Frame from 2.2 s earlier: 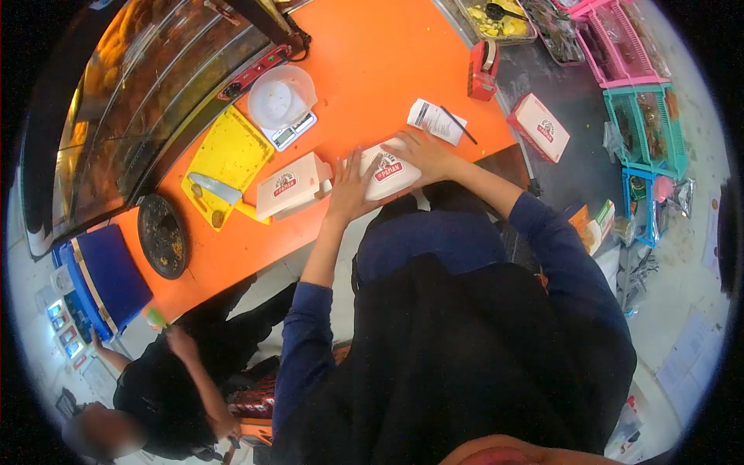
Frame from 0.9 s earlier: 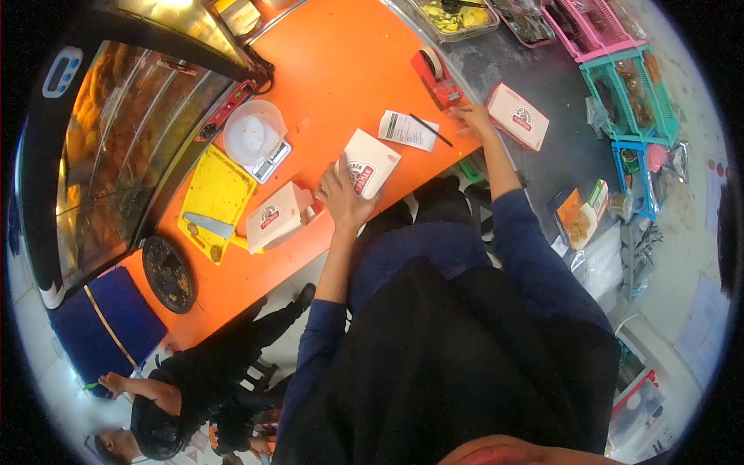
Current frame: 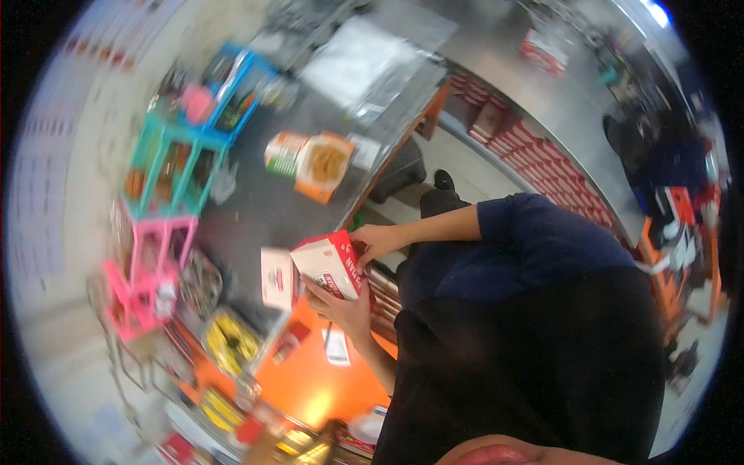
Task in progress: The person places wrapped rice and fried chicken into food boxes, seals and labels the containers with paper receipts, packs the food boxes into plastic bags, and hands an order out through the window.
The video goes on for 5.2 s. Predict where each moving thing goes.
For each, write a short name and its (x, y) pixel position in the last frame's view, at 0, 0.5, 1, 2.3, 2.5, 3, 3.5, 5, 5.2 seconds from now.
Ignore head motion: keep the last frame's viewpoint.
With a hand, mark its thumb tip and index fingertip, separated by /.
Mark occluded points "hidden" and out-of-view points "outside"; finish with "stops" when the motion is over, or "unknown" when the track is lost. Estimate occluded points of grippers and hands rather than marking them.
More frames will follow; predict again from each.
white and red food box: (329, 266) (418, 87) stops
bagged food box: (544, 51) (542, 47) (547, 36) hidden hidden hidden hidden hidden hidden
clear plastic bag: hidden hidden hidden hidden hidden (354, 67) (351, 47) (338, 402) (330, 403)
left hand: (364, 274)/(303, 273) (441, 100)/(407, 68) (438, 90)/(414, 64) (364, 62)/(350, 67) (367, 52)/(367, 56) (368, 60)/(363, 51) (339, 27)/(337, 19) (301, 429)/(293, 427) (311, 401)/(302, 411)
right hand: (360, 268)/(346, 252) (549, 62)/(559, 62) (553, 43)/(559, 32) (441, 12)/(434, 5) (416, 24)/(416, 11) (422, 19)/(416, 8) (418, 21)/(414, 15) (305, 332)/(302, 331) (286, 346)/(284, 342)

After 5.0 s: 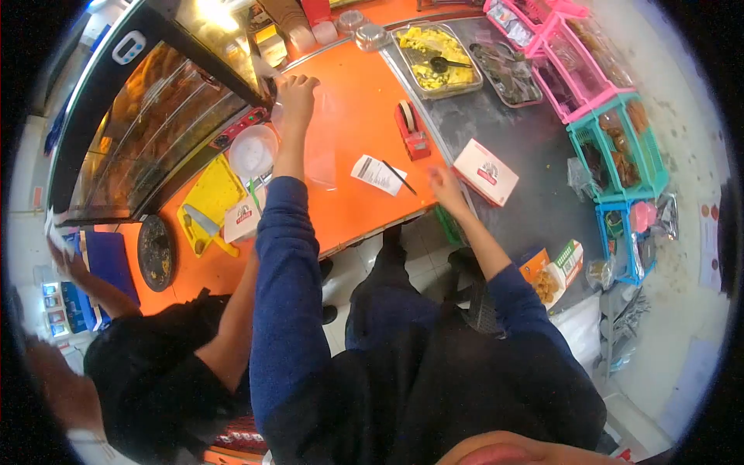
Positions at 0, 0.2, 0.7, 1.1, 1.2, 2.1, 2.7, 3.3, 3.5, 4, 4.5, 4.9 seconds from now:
red tape dispenser: (412, 129) (410, 130) (395, 136) (395, 136) (395, 136) (395, 136) (395, 136) (395, 136) (395, 136) (395, 136) hidden hidden
short paper receipt: (379, 174) (379, 174) (374, 170) (392, 164) (383, 163) (446, 136) (546, 385) (525, 378) (529, 380) hidden hidden hidden
clear plastic bag: (308, 137) (311, 127) (319, 120) (319, 120) (319, 120) (319, 120) (319, 120) (319, 120) (319, 120) (319, 120) hidden hidden
left hand: (308, 88)/(316, 79) (338, 120)/(331, 101) (364, 162)/(359, 163) (389, 154)/(386, 144) (384, 158)/(379, 146) (447, 151)/(452, 122) (564, 378)/(572, 375) (545, 366)/(546, 362) (558, 346)/(556, 343) (341, 388)/(341, 384) outside outside
right hand: (428, 172)/(428, 166) (417, 132)/(420, 131) (413, 157)/(410, 163) (379, 132)/(382, 119) (399, 133)/(409, 118) (451, 174)/(440, 188) (528, 395)/(517, 392) (511, 376)/(510, 375) (514, 372)/(515, 370) (420, 346)/(425, 340) (274, 389)/(276, 383) outside

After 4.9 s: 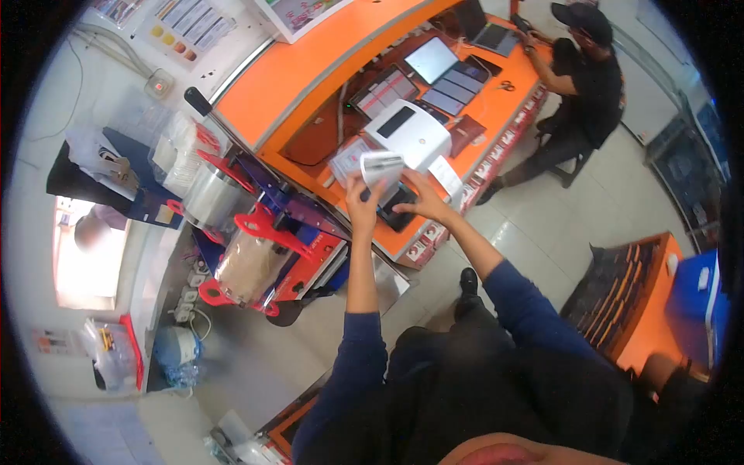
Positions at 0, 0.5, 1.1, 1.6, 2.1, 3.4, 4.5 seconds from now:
long paper receipt: (381, 166) (379, 233) (376, 303) (376, 251) (382, 259) (315, 443) outside
white printed paper strip: (448, 180) (454, 205) hidden hidden hidden hidden hidden
left hand: (377, 176)/(371, 170) (394, 189)/(378, 181) (414, 333)/(417, 325) (393, 291)/(385, 282) (397, 300)/(381, 300) (367, 411)/(370, 410) outside
right hand: (400, 203)/(402, 177) (470, 217)/(465, 209) (416, 175)/(412, 176) (427, 101)/(423, 100) (416, 102)/(396, 95) (376, 359)/(370, 360) outside

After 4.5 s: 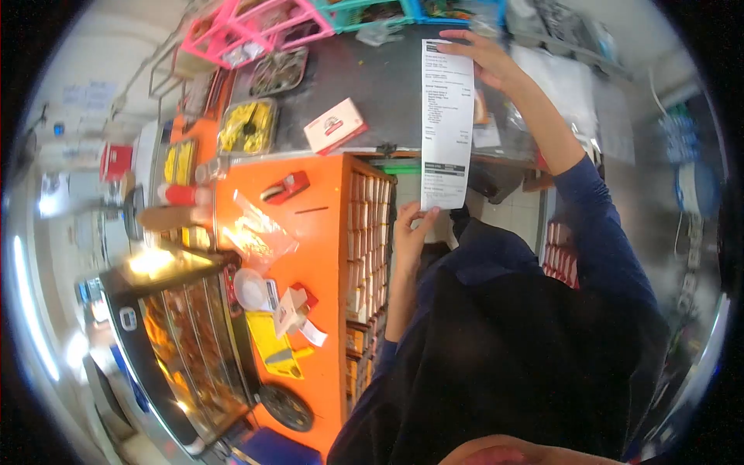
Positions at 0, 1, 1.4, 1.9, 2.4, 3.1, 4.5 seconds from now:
long paper receipt: (446, 124) (278, 203) (279, 225) (275, 227) (280, 218) (270, 237) (300, 124)
left hand: (432, 208)/(431, 204) (249, 206)/(242, 200) (267, 220)/(264, 214) (264, 222)/(263, 217) (281, 215)/(270, 207) (272, 232)/(254, 227) (276, 122)/(268, 120)
right hand: (442, 47)/(438, 35) (250, 192)/(247, 188) (284, 191)/(291, 190) (267, 193)/(273, 197) (243, 204)/(241, 200) (283, 196)/(288, 194) (313, 115)/(327, 124)

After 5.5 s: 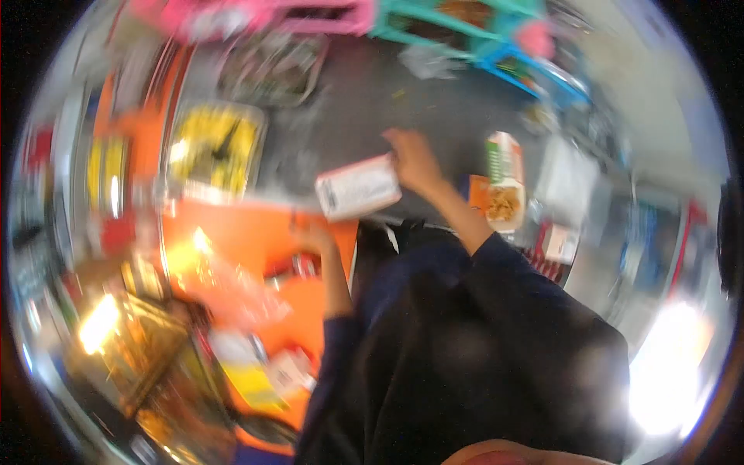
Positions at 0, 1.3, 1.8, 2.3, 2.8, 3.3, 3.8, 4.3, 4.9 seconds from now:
white and red food box: (358, 187) (396, 162) (396, 162) (396, 162) (396, 162) (396, 162) (396, 162) (396, 162) (391, 156)
long paper receipt: (357, 187) (397, 163) (397, 163) (397, 163) (397, 163) (397, 163) (397, 163) (397, 163) (390, 152)
clear plastic carrier bag: hidden (575, 183) (579, 194) (610, 248) (573, 270) (508, 258) (451, 267) (397, 303) (395, 233)
left hand: (307, 213)/(297, 206) (560, 210)/(566, 199) (560, 218)/(564, 204) (581, 241)/(581, 226) (580, 270)/(577, 265) (465, 255)/(455, 268) (384, 268)/(389, 266) (330, 295)/(318, 269) (352, 225)/(340, 197)
right hand: (391, 152)/(386, 132) (570, 196)/(570, 194) (589, 204)/(591, 196) (648, 244)/(651, 229) (604, 260)/(606, 254) (567, 254)/(572, 258) (446, 265)/(431, 239) (451, 276)/(435, 268) (397, 188)/(396, 157)

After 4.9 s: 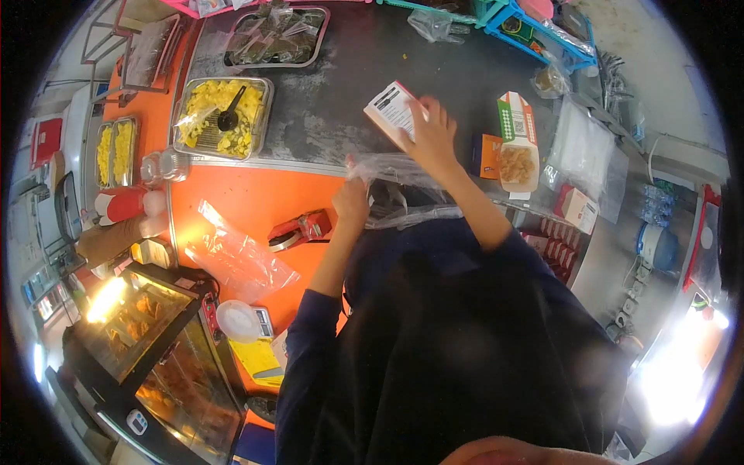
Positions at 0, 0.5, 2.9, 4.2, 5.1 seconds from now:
white and red food box: (399, 115) (360, 138) (381, 157) (405, 154) (410, 143)
long paper receipt: (398, 110) (363, 124) (385, 163) (412, 156) hidden
clear plastic carrier bag: (405, 192) (404, 196) (389, 147) (418, 141) (431, 132)
thin disposable plastic glove: hidden hidden (621, 69) (599, 75) (656, 63)
left hand: (360, 185)/(347, 156) (354, 183)/(353, 151) (332, 167)/(340, 135) (363, 148)/(373, 121) (370, 136)/(384, 98)
right hand: (405, 142)/(402, 110) (371, 165)/(365, 87) (628, 75)/(631, 76) (608, 81)/(612, 81) (644, 64)/(642, 61)

